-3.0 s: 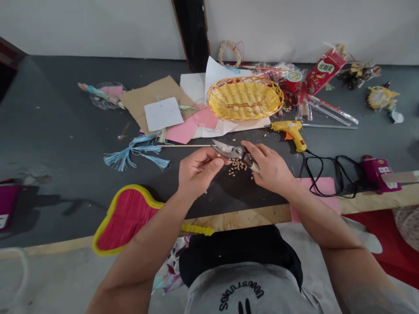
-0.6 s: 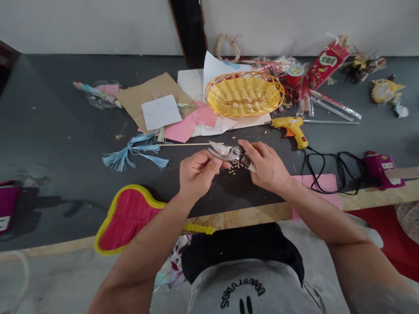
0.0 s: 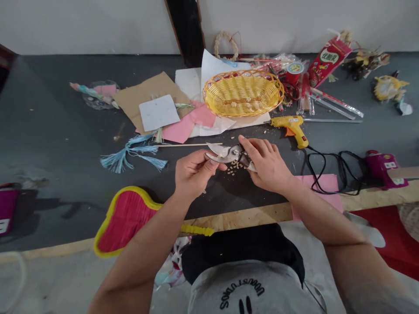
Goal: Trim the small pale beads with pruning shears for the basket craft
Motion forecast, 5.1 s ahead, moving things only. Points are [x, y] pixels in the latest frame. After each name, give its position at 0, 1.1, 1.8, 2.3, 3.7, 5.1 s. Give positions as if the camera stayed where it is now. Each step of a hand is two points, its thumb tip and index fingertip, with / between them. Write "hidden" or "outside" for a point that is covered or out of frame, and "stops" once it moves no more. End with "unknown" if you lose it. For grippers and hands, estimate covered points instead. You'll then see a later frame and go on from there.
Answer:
right hand: [251, 166]/[238, 136] [247, 165]/[237, 138] [248, 165]/[240, 158] [244, 165]/[240, 154] [248, 162]/[241, 155] [251, 161]/[241, 145]

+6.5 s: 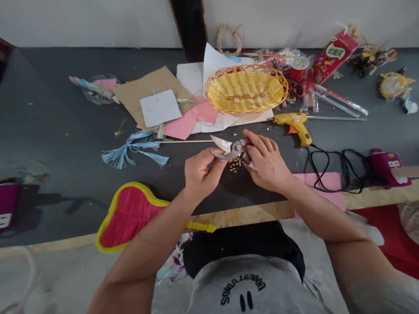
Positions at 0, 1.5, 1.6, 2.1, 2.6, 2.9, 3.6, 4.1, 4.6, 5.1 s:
pruning shears with red and white handles: [236, 149] [235, 150] [235, 152] [237, 150] [236, 151] [237, 153] [236, 153] [236, 153] [250, 141] [256, 134]
left hand: [226, 157]/[230, 158] [224, 157]/[230, 161] [224, 157]/[230, 161] [228, 159]/[232, 164] [228, 159]/[232, 166] [228, 160]/[232, 168] [227, 157]/[229, 166] [227, 157]/[231, 167] [224, 148]/[225, 153] [225, 146]/[225, 147]
right hand: [244, 162]/[240, 151] [248, 161]/[241, 153] [248, 163]/[241, 156] [246, 163]/[239, 153] [244, 164]/[239, 136] [250, 166]/[238, 138] [250, 163]/[238, 135] [249, 162]/[237, 140] [254, 153]/[249, 134] [255, 148]/[255, 143]

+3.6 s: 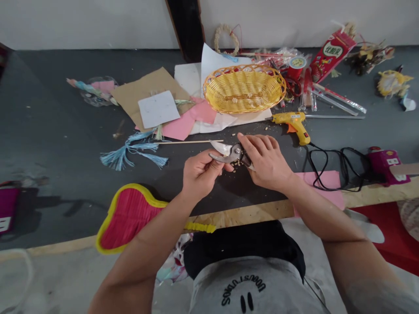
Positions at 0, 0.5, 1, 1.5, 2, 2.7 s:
pruning shears with red and white handles: [235, 153] [235, 153] [249, 141] [254, 133] [273, 124] [284, 120]
left hand: [226, 158]/[228, 167] [225, 157]/[229, 167] [222, 149]/[223, 153] [224, 147]/[223, 147] [221, 142]/[219, 146] [216, 147]/[217, 146]
right hand: [249, 163]/[237, 135] [247, 162]/[236, 140] [252, 153]/[247, 134] [253, 148]/[253, 143] [267, 148]/[268, 140] [271, 148]/[270, 145]

